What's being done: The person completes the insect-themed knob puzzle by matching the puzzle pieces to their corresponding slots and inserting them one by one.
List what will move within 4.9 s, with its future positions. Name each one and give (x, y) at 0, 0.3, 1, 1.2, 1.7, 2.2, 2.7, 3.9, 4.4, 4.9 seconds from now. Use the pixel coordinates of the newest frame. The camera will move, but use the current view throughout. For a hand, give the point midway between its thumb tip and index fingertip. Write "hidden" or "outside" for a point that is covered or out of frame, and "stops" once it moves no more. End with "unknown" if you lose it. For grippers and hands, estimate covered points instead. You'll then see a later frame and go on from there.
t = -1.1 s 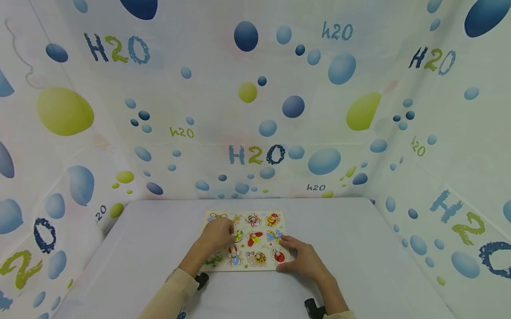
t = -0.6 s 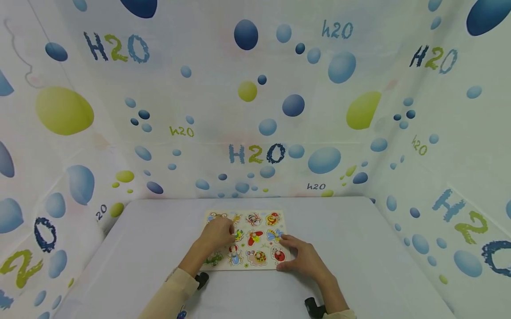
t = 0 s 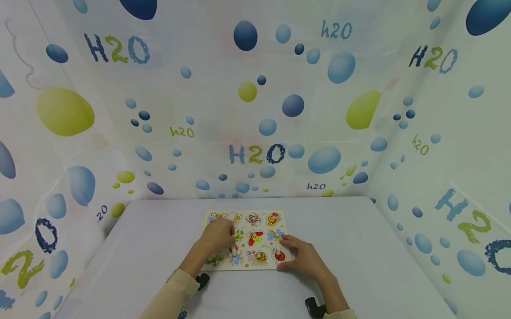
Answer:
left hand: (227, 239) (226, 240) (216, 243) (213, 246) (203, 260) (198, 268) (193, 281) outside stops

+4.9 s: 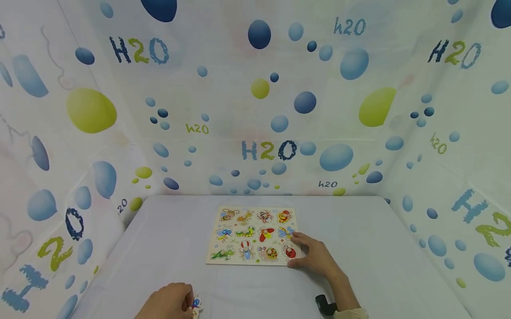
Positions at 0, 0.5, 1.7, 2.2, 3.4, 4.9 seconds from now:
blue insect puzzle piece: (196, 306) (199, 294) (205, 266) (210, 258) (218, 241) (225, 233)
left hand: (186, 311) (188, 295) (196, 267) (201, 259) (207, 245) (215, 237)

